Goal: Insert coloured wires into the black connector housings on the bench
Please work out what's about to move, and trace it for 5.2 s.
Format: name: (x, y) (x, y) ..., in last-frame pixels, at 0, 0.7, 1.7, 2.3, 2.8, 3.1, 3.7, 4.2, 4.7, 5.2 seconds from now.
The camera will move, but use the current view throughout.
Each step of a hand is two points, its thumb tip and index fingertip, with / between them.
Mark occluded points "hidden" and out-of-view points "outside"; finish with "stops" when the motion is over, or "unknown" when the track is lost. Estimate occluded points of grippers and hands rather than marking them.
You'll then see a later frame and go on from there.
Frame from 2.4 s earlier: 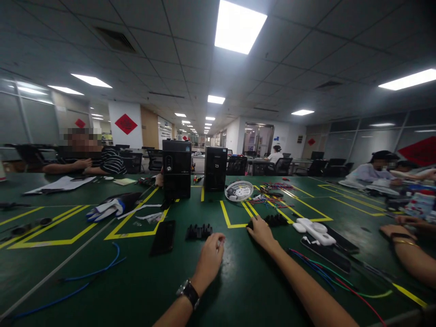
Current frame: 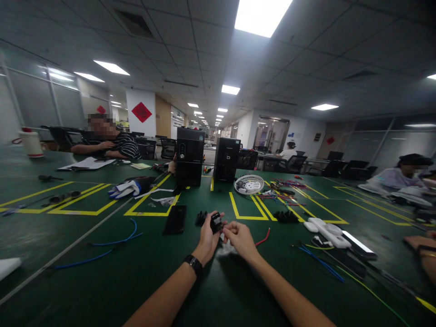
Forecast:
black connector housing: (216, 223) (221, 222) (212, 221) (224, 229) (233, 224) (228, 220) stops
black connector housing: (280, 216) (280, 216) (280, 216) (280, 216) (280, 216) (280, 216) (269, 218) (229, 234) (228, 233) (219, 225)
red wire: (261, 241) (262, 241) (285, 244) (150, 241) stops
long green-yellow wire: (361, 284) (361, 284) (361, 284) (361, 284) (361, 284) (361, 284) (361, 284) (361, 284) (327, 250) (238, 224)
left hand: (211, 214)/(216, 213) (220, 216)/(222, 211) (204, 210)/(211, 212) (217, 219)/(230, 222) (214, 215)/(214, 213) (201, 210)/(201, 209) (233, 225)/(234, 221) (228, 225)/(231, 224) (225, 225)/(229, 222) (215, 216)/(216, 213)
right hand: (224, 229)/(225, 233) (223, 229)/(225, 236) (244, 221)/(243, 228) (182, 233)/(179, 219) (236, 232)/(233, 216) (230, 226)/(226, 209) (260, 215)/(259, 211) (280, 243)/(269, 232) (347, 257)/(341, 254) (236, 224)/(234, 225)

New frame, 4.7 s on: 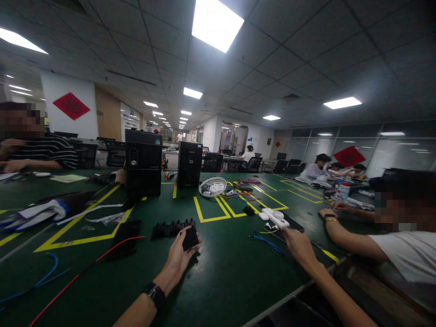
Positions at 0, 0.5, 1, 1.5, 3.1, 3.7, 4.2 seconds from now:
black connector housing: (191, 239) (179, 232) (176, 230) (175, 230) (174, 234) (178, 233) (180, 232)
long green-yellow wire: (272, 233) (198, 227) (219, 236) (221, 238) (227, 227) (101, 249) (103, 261)
left hand: (188, 231)/(191, 227) (175, 224)/(177, 220) (171, 221)/(174, 219) (171, 221)/(172, 220) (165, 222)/(167, 223) unknown
right hand: (286, 234)/(282, 233) (198, 227)/(195, 229) (192, 227)/(189, 228) (191, 229)/(188, 229) (188, 231)/(188, 237) (104, 243)/(103, 243) (184, 238)/(179, 221)

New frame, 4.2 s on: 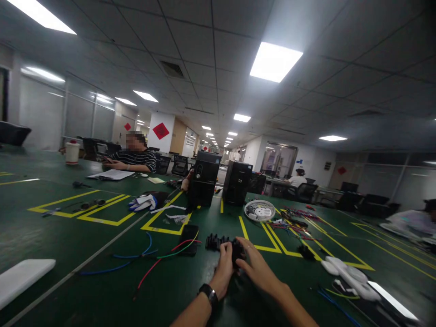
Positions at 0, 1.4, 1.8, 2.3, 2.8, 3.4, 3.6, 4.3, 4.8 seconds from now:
black connector housing: (237, 253) (251, 251) stops
black connector housing: (306, 253) hidden (245, 266) (246, 265) (249, 267) (247, 267) (240, 254) (230, 248) (230, 248)
blue wire: (337, 305) (337, 305) (337, 305) (337, 305) (339, 301) (320, 263) (261, 252) (239, 257) (234, 258)

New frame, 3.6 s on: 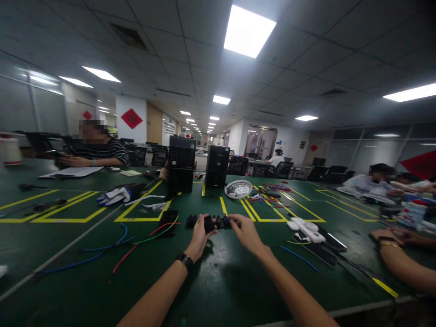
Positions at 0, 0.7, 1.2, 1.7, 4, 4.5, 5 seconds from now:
black connector housing: (209, 224) (201, 221) (201, 221) (210, 219) (235, 220) (271, 216) (271, 216)
blue wire: (226, 219) (208, 227) (206, 229) (211, 226) (133, 249) stops
blue wire: (300, 257) (300, 257) (300, 257) (300, 257) hidden hidden (279, 247)
left hand: (203, 214)/(208, 215) (194, 213)/(197, 213) (196, 213)/(199, 213) (209, 219)/(202, 210) unknown
right hand: (233, 220)/(227, 216) (211, 229)/(204, 222) (210, 231)/(203, 224) (215, 233)/(209, 226) (239, 224)/(233, 214) unknown

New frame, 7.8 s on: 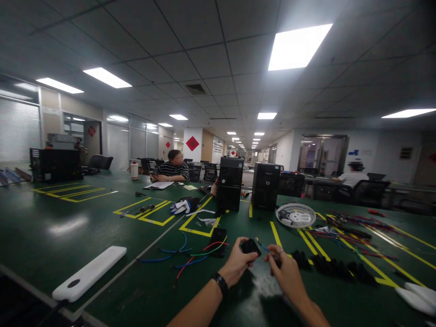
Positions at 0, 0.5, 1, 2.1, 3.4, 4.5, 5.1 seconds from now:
black connector housing: (250, 247) (250, 247) (248, 247) (248, 249) (256, 259) (243, 247) (243, 247)
black connector housing: (301, 260) (301, 260) (301, 260) (301, 260) (301, 260) (284, 261) (263, 264)
blue wire: (266, 250) (266, 259) (263, 264) (258, 263) (199, 263) stops
short green-yellow wire: hidden outside outside outside outside outside (326, 289)
left hand: (260, 254)/(249, 241) (250, 247)/(247, 237) (252, 250)/(248, 238) (245, 237)/(250, 240) unknown
right hand: (270, 253)/(269, 250) (270, 263)/(269, 261) (268, 270)/(263, 265) (264, 264)/(259, 272) (257, 270)/(250, 244) (278, 269)/(276, 247) outside/(396, 326)

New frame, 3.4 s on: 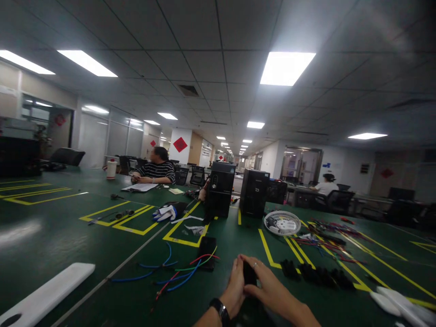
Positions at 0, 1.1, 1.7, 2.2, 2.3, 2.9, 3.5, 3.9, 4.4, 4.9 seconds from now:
black connector housing: (249, 273) (234, 260) stops
black connector housing: (290, 269) (277, 275) (256, 279) (246, 268) (244, 267) (246, 272) (249, 274) (249, 272) (247, 273) (251, 273)
short green-yellow wire: outside outside (319, 304) (263, 275) (257, 274) (255, 279) (258, 280) (258, 279) (254, 277) (262, 274)
right hand: (251, 287)/(243, 257) (271, 284)/(269, 260) outside (272, 282)/(267, 280) (262, 279)/(257, 275) (259, 280)/(252, 274) (260, 280)/(252, 273) (260, 281)/(253, 278) (258, 285)/(250, 279) (260, 278)/(257, 283)

